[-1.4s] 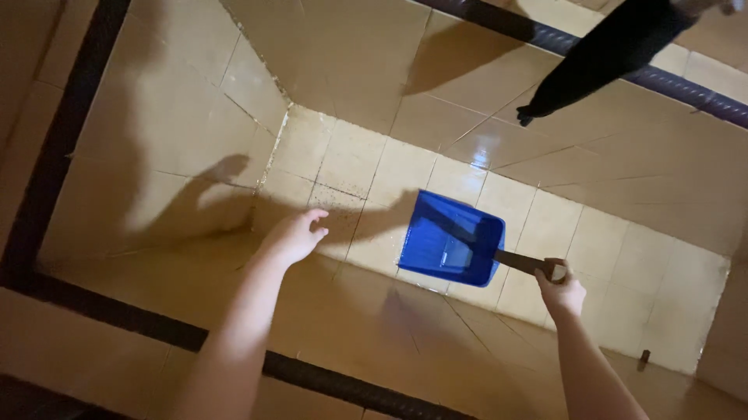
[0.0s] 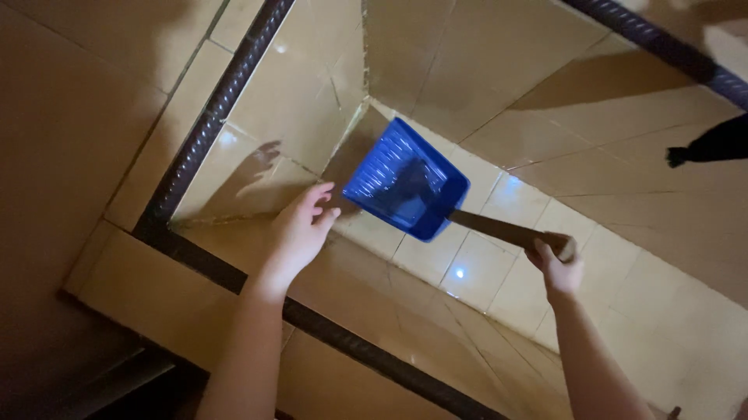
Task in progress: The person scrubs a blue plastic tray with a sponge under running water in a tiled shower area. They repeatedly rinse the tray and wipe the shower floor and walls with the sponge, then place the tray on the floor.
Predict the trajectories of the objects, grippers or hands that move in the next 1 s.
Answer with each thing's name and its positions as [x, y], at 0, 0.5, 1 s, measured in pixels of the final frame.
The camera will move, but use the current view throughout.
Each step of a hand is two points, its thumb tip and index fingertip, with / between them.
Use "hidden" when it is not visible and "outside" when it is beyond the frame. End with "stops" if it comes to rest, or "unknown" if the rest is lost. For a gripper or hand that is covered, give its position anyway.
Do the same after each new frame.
blue plastic dustpan with wooden handle: [409, 181] [433, 222] [446, 233]
left hand: [338, 211]/[330, 185] [330, 234]/[323, 215] [395, 256]/[392, 238]
right hand: [538, 240]/[544, 236] [562, 280]/[566, 277] [577, 297]/[583, 293]

